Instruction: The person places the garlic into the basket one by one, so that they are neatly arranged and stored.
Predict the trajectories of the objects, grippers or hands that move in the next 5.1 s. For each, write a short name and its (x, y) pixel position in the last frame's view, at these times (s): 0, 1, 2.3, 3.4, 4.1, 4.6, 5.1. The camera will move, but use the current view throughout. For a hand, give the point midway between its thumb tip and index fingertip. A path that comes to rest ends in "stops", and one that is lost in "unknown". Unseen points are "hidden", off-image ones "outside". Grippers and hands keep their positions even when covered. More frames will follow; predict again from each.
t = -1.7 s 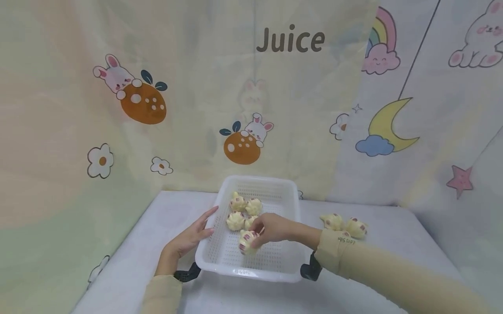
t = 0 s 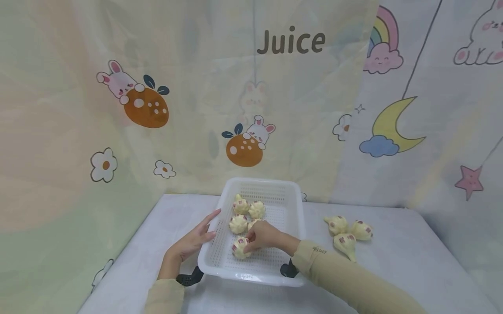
cream garlic bulb with purple marks: (241, 249) (232, 244) stops
right hand: (247, 252) (239, 252) (239, 247) (264, 230) (354, 206) (381, 208) (363, 217)

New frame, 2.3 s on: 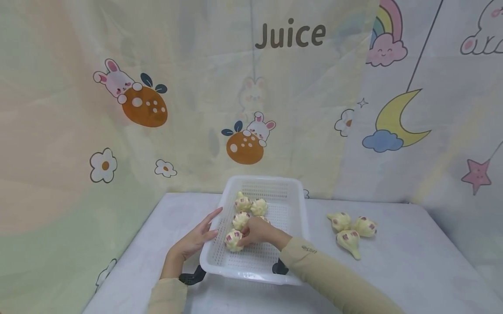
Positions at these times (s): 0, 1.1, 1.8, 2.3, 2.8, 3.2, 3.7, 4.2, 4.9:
cream garlic bulb with purple marks: (365, 228) (365, 228) (365, 228) (365, 228) (365, 228) (365, 227) (370, 231) (376, 234) (375, 237)
right hand: (241, 246) (265, 229) (357, 203) (384, 205) (366, 214) (363, 221) (370, 227) (381, 227) (381, 231)

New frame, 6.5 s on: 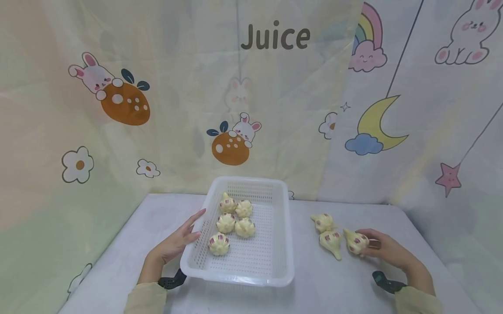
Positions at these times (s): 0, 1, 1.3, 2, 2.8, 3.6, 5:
cream garlic bulb with purple marks: (357, 243) (360, 232) (357, 225) (330, 215) (281, 222) (254, 232) (246, 248)
right hand: (361, 244) (363, 235) (360, 229) (333, 215) (283, 225) (254, 234) (247, 253)

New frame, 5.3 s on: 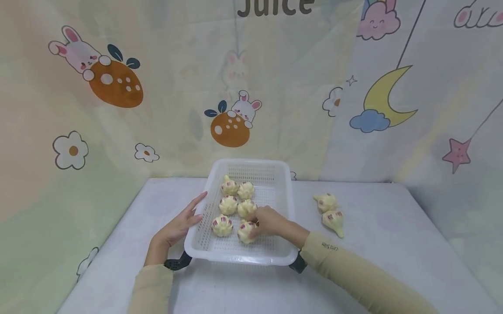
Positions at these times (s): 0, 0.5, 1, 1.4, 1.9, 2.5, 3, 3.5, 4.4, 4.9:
right hand: (250, 235) (250, 233) (250, 231) (251, 229) (251, 227) (253, 217) (267, 199) (261, 197) (254, 206) (251, 206)

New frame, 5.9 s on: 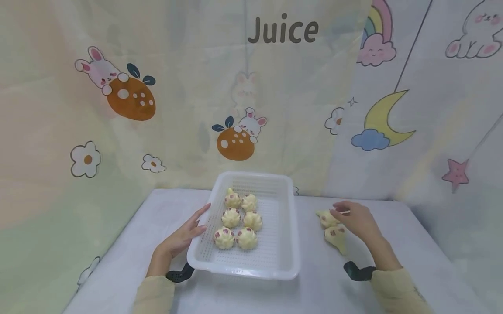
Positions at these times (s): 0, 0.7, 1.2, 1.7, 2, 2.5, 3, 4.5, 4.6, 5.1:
cream garlic bulb with purple marks: (336, 235) (334, 237) (332, 240) (326, 244) (324, 243) (322, 243) (321, 241) (317, 239) stops
right hand: (334, 211) (338, 232) (337, 239) (330, 241) (323, 238) (322, 239) (322, 238) (316, 243) stops

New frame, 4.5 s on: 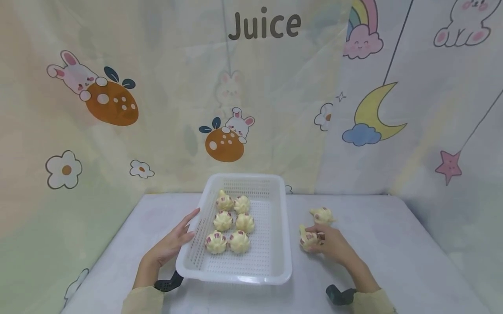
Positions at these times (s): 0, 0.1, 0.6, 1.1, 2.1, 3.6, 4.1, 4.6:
cream garlic bulb with purple marks: (310, 240) (310, 240) (309, 241) (306, 234) (301, 219) (243, 255) (230, 259) (224, 262)
right hand: (310, 243) (310, 243) (309, 244) (309, 236) (305, 223) (243, 256) (230, 262) (224, 265)

